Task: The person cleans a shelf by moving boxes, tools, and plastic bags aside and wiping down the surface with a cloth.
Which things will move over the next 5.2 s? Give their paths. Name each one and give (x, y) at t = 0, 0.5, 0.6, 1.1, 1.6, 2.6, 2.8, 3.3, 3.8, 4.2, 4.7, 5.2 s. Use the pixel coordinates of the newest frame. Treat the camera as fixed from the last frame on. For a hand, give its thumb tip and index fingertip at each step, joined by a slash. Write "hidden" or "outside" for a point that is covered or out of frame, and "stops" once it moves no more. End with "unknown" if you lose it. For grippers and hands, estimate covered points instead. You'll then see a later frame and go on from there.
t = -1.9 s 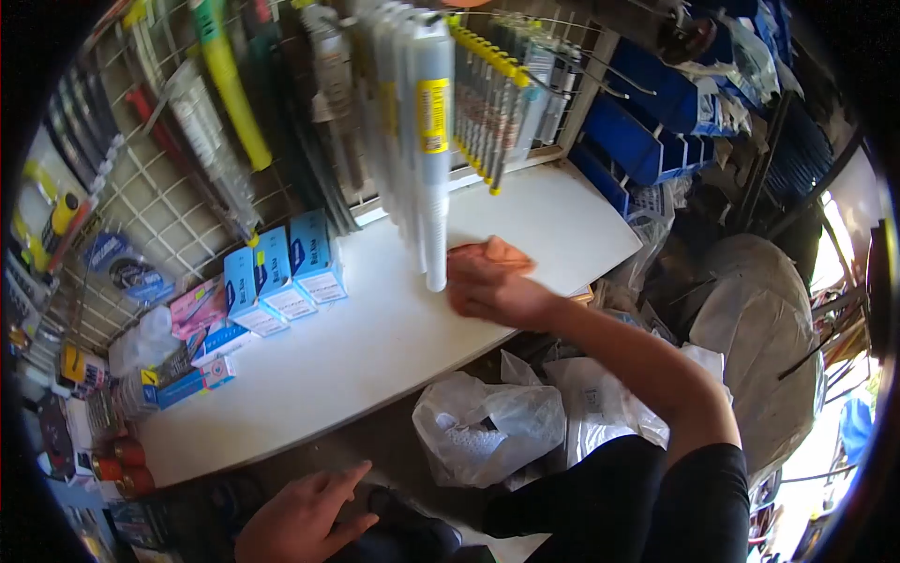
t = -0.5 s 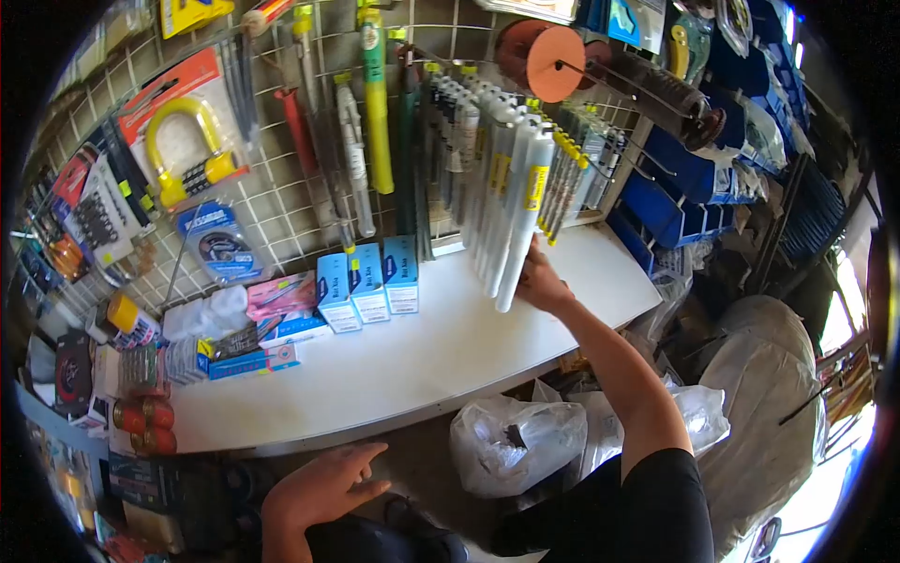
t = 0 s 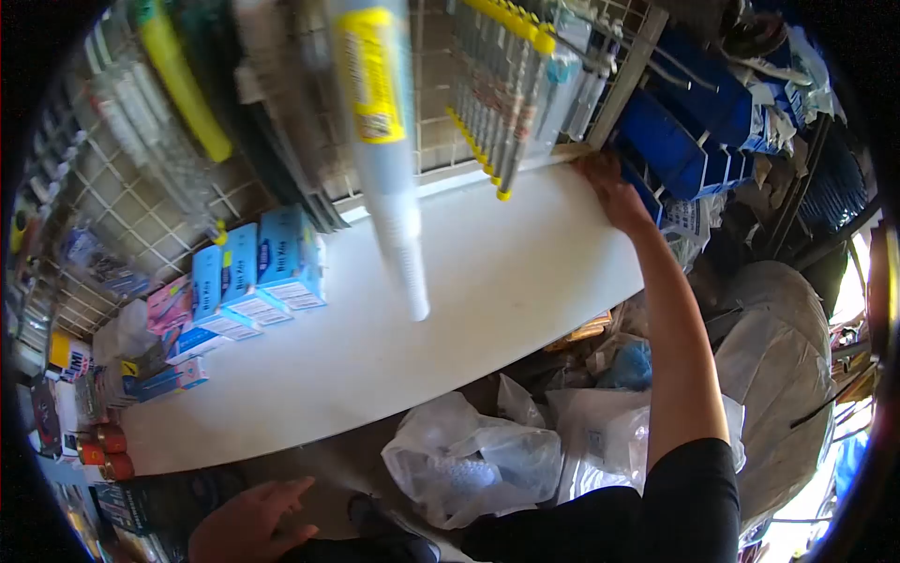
orange cloth: (596, 167) (521, 193) (553, 170) (519, 225) (597, 167) (541, 177) (561, 172) (572, 164) (560, 182) (542, 179) (519, 251) (613, 264)
left hand: (321, 538)/(307, 483) (352, 527)/(338, 471) (340, 524)/(336, 470) (332, 525)/(332, 474) (345, 529)/(333, 475) (353, 531)/(337, 477) (353, 530)/(338, 475) (324, 540)/(313, 486) (323, 545)/(312, 487) (331, 531)/(328, 479) (331, 541)/(326, 486) (319, 556)/(320, 505)
right hand: (594, 184)/(581, 171) (533, 230)/(512, 212) (557, 203)/(538, 187) (532, 259)/(514, 242) (589, 182)/(580, 160) (539, 201)/(530, 190) (568, 183)/(563, 177) (575, 174)/(574, 166) (559, 203)/(551, 190) (537, 198)/(529, 180) (530, 288)/(517, 273) (609, 297)/(590, 274)

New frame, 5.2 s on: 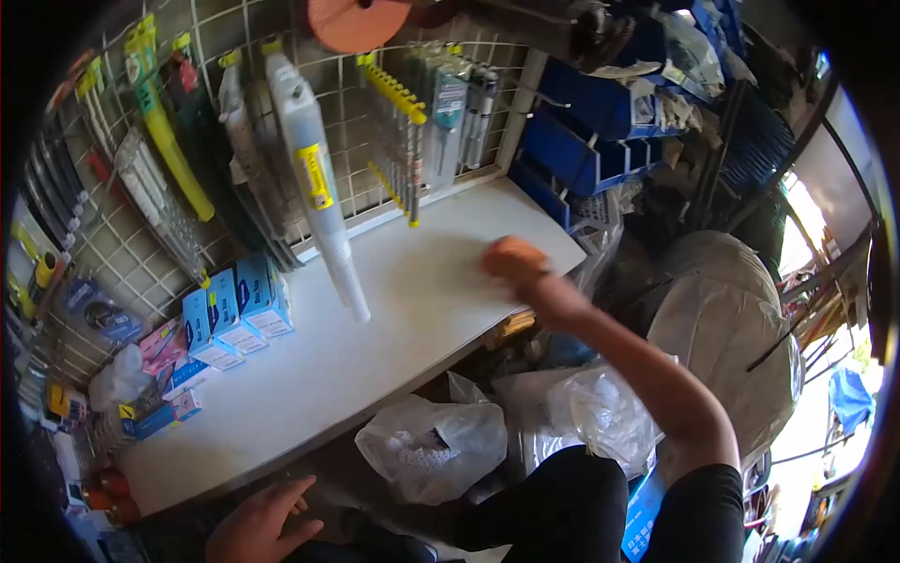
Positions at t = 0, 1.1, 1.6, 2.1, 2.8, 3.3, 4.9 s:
orange cloth: (515, 260) (356, 250) (491, 197) (548, 221) (356, 312) (269, 414) (291, 362)
left hand: (316, 527)/(311, 482) (318, 518)/(312, 470) (328, 520)/(312, 471) (329, 527)/(314, 476) (321, 538)/(311, 487) (330, 560)/(314, 507) (338, 549)/(325, 499)
right hand: (516, 287)/(498, 272) (347, 288)/(333, 271) (487, 216)/(480, 208) (561, 248)/(559, 255) (374, 336)/(362, 307) (311, 433)/(285, 426) (324, 411)/(308, 406)

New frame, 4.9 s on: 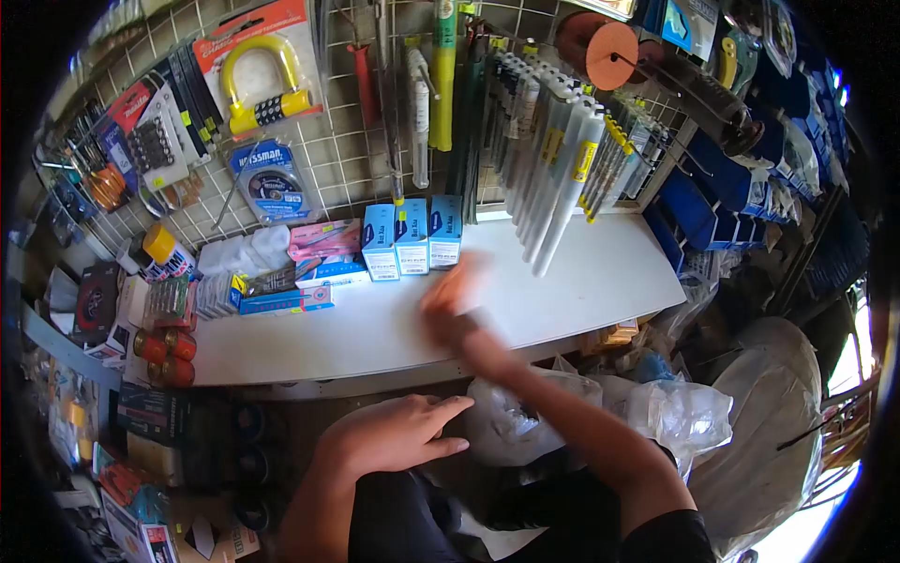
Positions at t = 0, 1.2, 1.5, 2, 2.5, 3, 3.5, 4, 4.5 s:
orange cloth: (450, 293) (512, 291) (673, 328) (512, 327) (601, 289) (671, 289) (514, 237) (592, 221) (647, 233)
left hand: (467, 444)/(466, 401) (456, 446)/(458, 403) (463, 450)/(467, 405) (455, 452)/(462, 406) (460, 450)/(467, 404) (462, 446)/(463, 399) (471, 437)/(472, 394) (441, 422)/(448, 387) (456, 428)/(444, 390)
right hand: (462, 343)/(448, 334) (520, 336)/(516, 307) (663, 310)/(655, 311) (534, 326)/(531, 324) (594, 316)/(586, 313) (653, 287)/(654, 282) (495, 263)/(490, 250) (580, 236)/(574, 225) (629, 228)/(627, 225)

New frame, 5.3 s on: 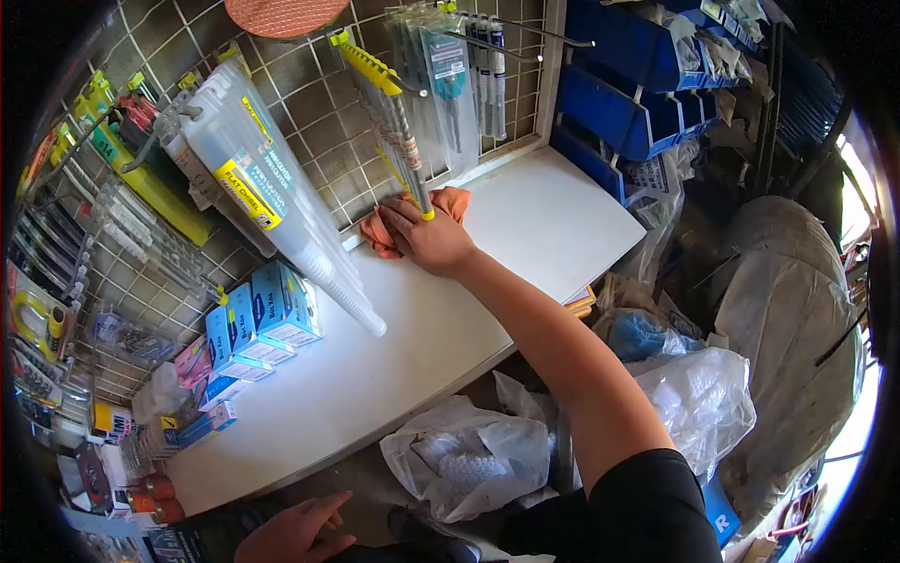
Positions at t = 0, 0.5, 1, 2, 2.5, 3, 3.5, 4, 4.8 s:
orange cloth: (408, 220) (574, 167) (451, 188) (457, 191) (521, 157) (515, 201) (518, 163) (533, 156) (571, 185)
left hand: (346, 540)/(344, 493) (340, 529)/(336, 485) (355, 532)/(352, 485) (351, 534)/(351, 487) (353, 536)/(342, 489) (320, 562)/(313, 512) (338, 538)/(336, 493) (344, 537)/(341, 491) (346, 532)/(339, 489)
right hand: (400, 232)/(384, 207) (553, 164)/(550, 158) (468, 199)/(452, 190) (474, 197)/(462, 192) (519, 154)/(519, 148) (520, 217)/(508, 210) (512, 170)/(503, 159) (540, 167)/(524, 154) (561, 187)/(562, 173)

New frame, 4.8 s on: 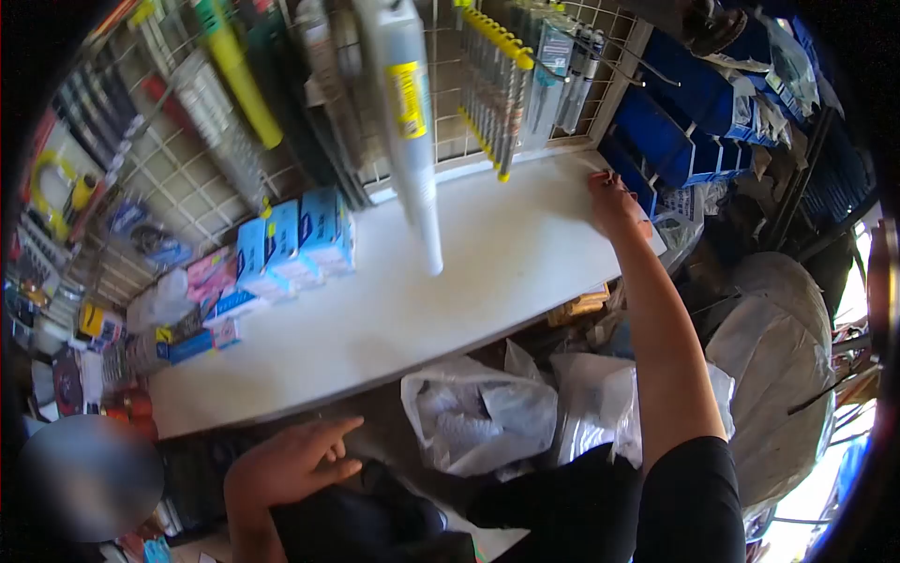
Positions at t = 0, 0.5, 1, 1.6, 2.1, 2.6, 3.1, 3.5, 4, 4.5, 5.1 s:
orange cloth: (610, 190) (508, 219) (525, 170) (683, 305) (518, 221) (691, 237) (686, 251) (562, 279) (694, 303) (720, 286) (361, 462)
left hand: (355, 469)/(353, 423) (329, 494)/(324, 445) (342, 472)/(346, 424) (338, 488)/(337, 437) (342, 494)/(338, 445) (340, 482)/(336, 433) (336, 480)/(332, 434) (346, 480)/(341, 433) (343, 462)/(340, 421) (347, 478)/(342, 436) (376, 468)/(326, 401)
right hand: (601, 190)/(604, 178) (515, 249)/(500, 222) (537, 186)/(534, 180) (687, 273)/(688, 275) (561, 261)/(557, 259) (684, 223)/(676, 214) (652, 281)/(649, 276) (560, 315)/(540, 289) (703, 264)/(698, 257) (656, 263)/(657, 261) (392, 430)/(355, 377)

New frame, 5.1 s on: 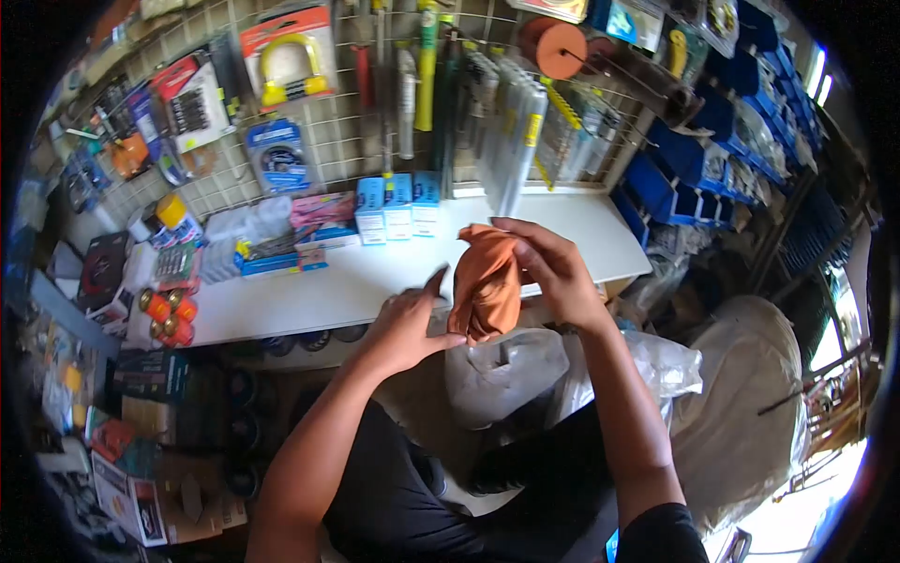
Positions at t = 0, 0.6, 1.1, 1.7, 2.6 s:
orange cloth: (485, 281) (508, 303) (248, 325) hidden hidden
left hand: (458, 336)/(441, 275) (440, 299)/(425, 254) (309, 389)/(308, 353) (299, 498)/(293, 491) outside
right hand: (518, 247)/(501, 225) (510, 279)/(501, 267) (461, 395)/(457, 394) (531, 349)/(511, 319) (550, 319)/(545, 311)

